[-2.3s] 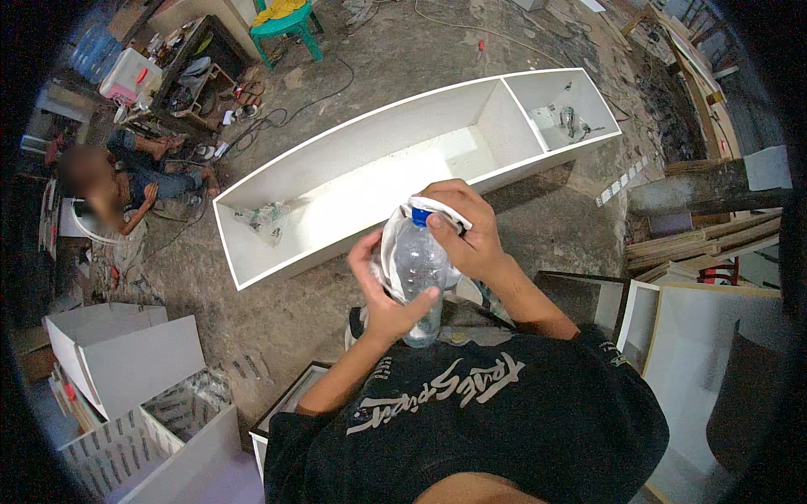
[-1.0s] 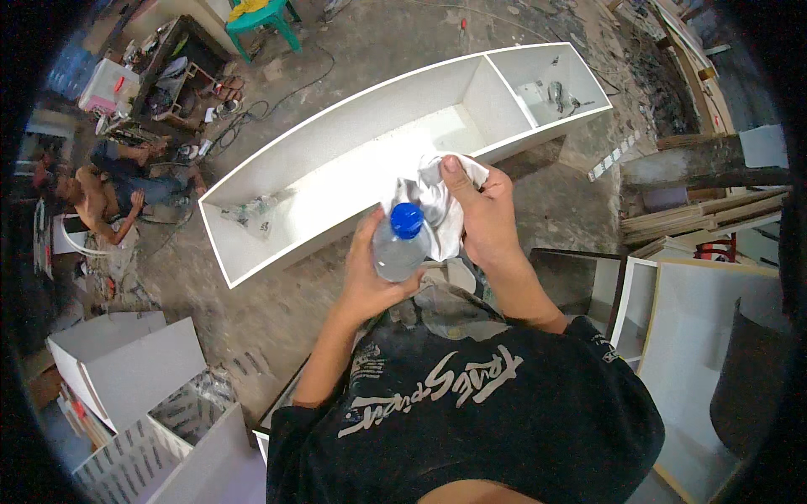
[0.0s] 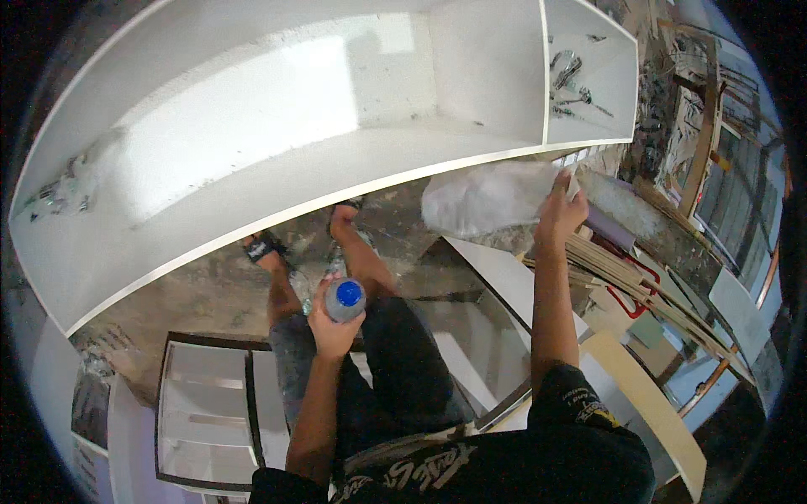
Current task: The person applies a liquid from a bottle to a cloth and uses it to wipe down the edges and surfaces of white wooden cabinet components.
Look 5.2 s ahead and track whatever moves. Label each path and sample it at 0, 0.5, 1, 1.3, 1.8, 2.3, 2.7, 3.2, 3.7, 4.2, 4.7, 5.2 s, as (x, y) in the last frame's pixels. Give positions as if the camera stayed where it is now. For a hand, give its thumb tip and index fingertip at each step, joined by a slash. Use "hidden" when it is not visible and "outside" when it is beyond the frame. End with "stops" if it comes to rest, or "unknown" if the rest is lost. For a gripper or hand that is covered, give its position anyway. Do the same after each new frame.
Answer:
clear plastic bottle with blue cap: (343, 299) (349, 310) (347, 306) (336, 309) (375, 293) (339, 296) (320, 296) (232, 336) (150, 362) (116, 371) (69, 370) hidden
white cloth: (489, 198) (531, 164) (493, 171) (519, 159) (378, 193) (186, 247) (123, 285) (95, 297) (92, 308) (87, 308) (75, 238) (45, 186)
left hand: (365, 309)/(330, 277) (373, 311)/(337, 289) (367, 311)/(333, 290) (362, 312)/(327, 293) (387, 301)/(359, 277) (355, 297)/(321, 288) (329, 294)/(301, 281) (236, 327)/(220, 330) (156, 351)/(139, 358) (115, 359)/(110, 362) (70, 363)/(63, 364) unknown
right hand: (560, 172)/(557, 176) (525, 167)/(524, 153) (483, 172)/(481, 160) (514, 166)/(507, 152) (384, 191)/(367, 181) (188, 244)/(176, 238) (110, 278)/(110, 269) (82, 292)/(81, 282) (87, 301)/(86, 292) (81, 294)/(88, 290) (58, 187)/(69, 183) (47, 186)/(54, 190)

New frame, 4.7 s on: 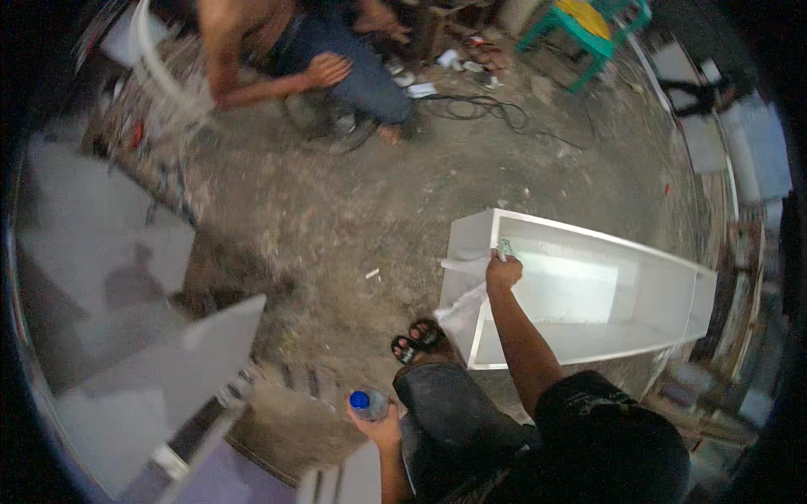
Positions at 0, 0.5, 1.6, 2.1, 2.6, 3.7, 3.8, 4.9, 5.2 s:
clear plastic bottle with blue cap: (371, 406) (355, 255) (540, 72) (616, 116) (648, 131) (727, 215) (728, 217) (753, 208) (754, 208)
white cloth: (467, 300) (458, 230) (544, 228) (587, 234) (631, 251) (706, 262) (710, 259) (765, 221) (766, 220)
left hand: (393, 401)/(348, 394) (380, 273)/(354, 231) (541, 92)/(546, 70) (615, 132)/(618, 104) (647, 145)/(650, 125) (724, 218)/(730, 216) (725, 219)/(731, 217) (751, 209)/(755, 208) (753, 208)/(755, 208)
right hand: (485, 251)/(498, 259) (470, 235)/(472, 246) (554, 246)/(550, 254) (591, 246)/(588, 251) (634, 263)/(633, 267) (708, 262)/(706, 264) (712, 261)/(710, 263) (764, 221)/(767, 221) (765, 222)/(767, 219)

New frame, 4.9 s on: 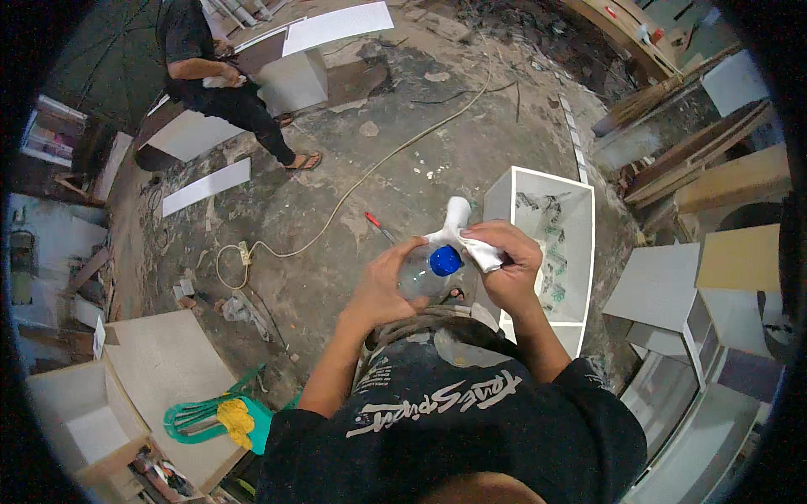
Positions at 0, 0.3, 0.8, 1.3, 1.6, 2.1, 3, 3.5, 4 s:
clear plastic bottle with blue cap: (425, 272) (425, 277) (417, 303) (416, 304) (420, 300) (415, 269) (382, 236) (353, 215) (340, 202)
white cloth: (467, 239) (466, 239) (461, 237) (451, 235) (450, 232) (452, 235) (487, 344) (472, 388) (471, 347)
left hand: (429, 299)/(421, 239) (429, 306)/(423, 246) (436, 318)/(424, 263) (440, 318)/(431, 267) (439, 314)/(426, 264) (432, 287)/(412, 243) (393, 256)/(387, 226) (358, 236)/(356, 195) (352, 219)/(348, 186)
right hand: (467, 250)/(469, 234) (471, 266)/(464, 245) (465, 246)/(457, 229) (464, 246)/(458, 234) (466, 249)/(459, 234) (471, 239)/(467, 228) (509, 379)/(508, 373) (476, 371)/(482, 370) (479, 323)/(483, 323)

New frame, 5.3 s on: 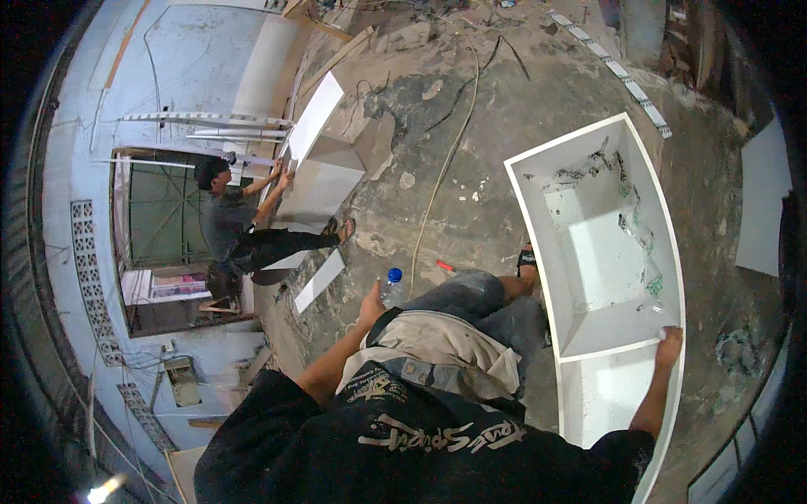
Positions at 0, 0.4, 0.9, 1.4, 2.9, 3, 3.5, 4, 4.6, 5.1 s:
clear plastic bottle with blue cap: (392, 292) (402, 283) (414, 275) (411, 290) (368, 334) (371, 333) (393, 296) (388, 268) (389, 223) (361, 147)
white cloth: (662, 334) (606, 353) (581, 357) (598, 348) (671, 320) (661, 324) (567, 345) (579, 308) (580, 228) (555, 241)
left hand: (402, 305)/(380, 278) (411, 298)/(387, 272) (422, 288)/(407, 269) (418, 303)/(403, 284) (379, 335)/(370, 317) (381, 336)/(373, 318) (396, 308)/(391, 290) (390, 271)/(383, 258) (392, 234)/(378, 225) (377, 154)/(369, 145)
right hand: (664, 340)/(666, 331) (611, 358)/(610, 345) (587, 356)/(582, 351) (603, 351)/(597, 345) (670, 324)/(669, 324) (661, 328)/(660, 327) (564, 349)/(566, 342) (565, 284)/(569, 276) (567, 211)/(574, 223) (554, 224)/(559, 238)

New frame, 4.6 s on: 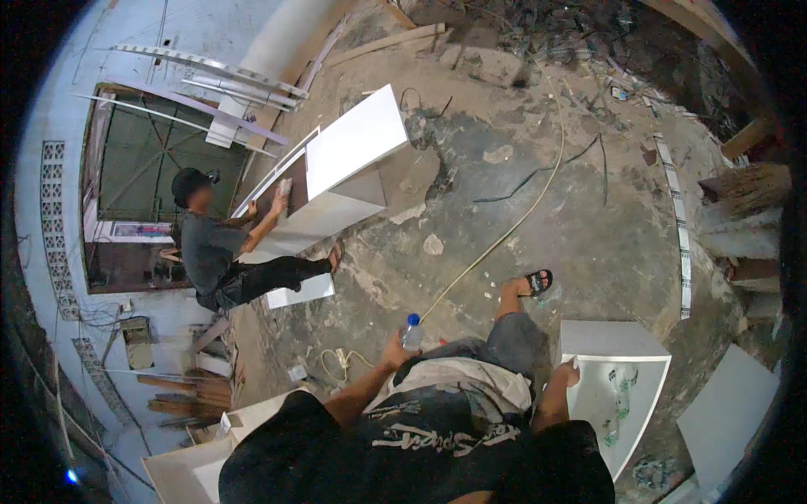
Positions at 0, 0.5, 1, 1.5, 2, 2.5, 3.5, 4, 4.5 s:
clear plastic bottle with blue cap: (411, 338) (405, 249) (551, 145) (722, 209) (758, 278) (750, 355) (690, 475) (657, 502) outside
white cloth: (574, 375) (550, 381) (553, 374) (591, 352) (587, 328) (607, 330) (622, 394) (608, 424) (610, 433)
left hand: (415, 355)/(398, 332) (424, 271)/(412, 242) (542, 162)/(554, 139) (712, 228)/(727, 215) (747, 290)/(758, 279) (746, 352)/(750, 359) (690, 467)/(687, 475) (657, 495)/outside (653, 500)/outside
right hand: (570, 358)/(570, 366) (556, 369)/(554, 376) (570, 361)/(569, 365) (617, 353)/(609, 359) (608, 341)/(596, 343) (624, 350)/(616, 345) (625, 410)/(617, 412) (612, 432)/(607, 434) (609, 446)/(603, 446)

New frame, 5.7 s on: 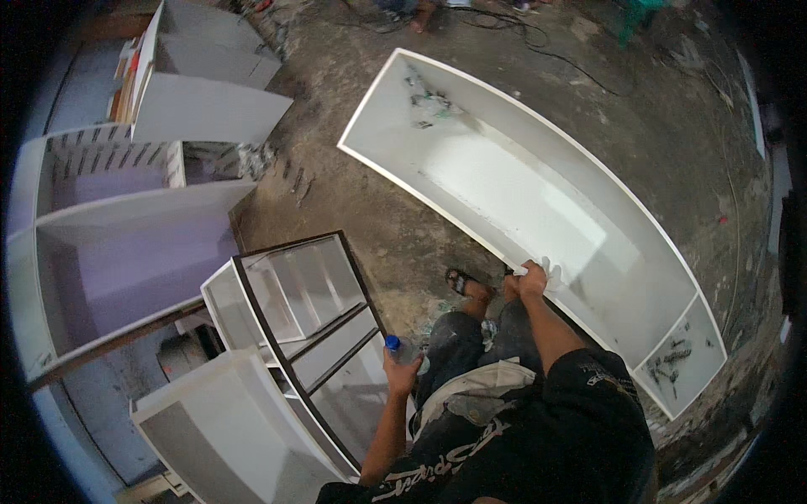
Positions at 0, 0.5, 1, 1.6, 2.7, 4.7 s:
clear plastic bottle with blue cap: (402, 352) (364, 347) (311, 290) (267, 160) (400, 263) (578, 444)
white cloth: (537, 270) (469, 206) (376, 161) (408, 165) (413, 290) (564, 449)
left hand: (421, 356)/(403, 342) (379, 347)/(360, 343) (324, 290)/(310, 284) (277, 167)/(269, 156) (410, 227)/(435, 205) (608, 363)/(614, 344)
right hand: (517, 276)/(523, 268) (465, 217)/(464, 211) (378, 164)/(378, 158) (398, 172)/(408, 169) (396, 270)/(414, 274) (577, 456)/(577, 458)

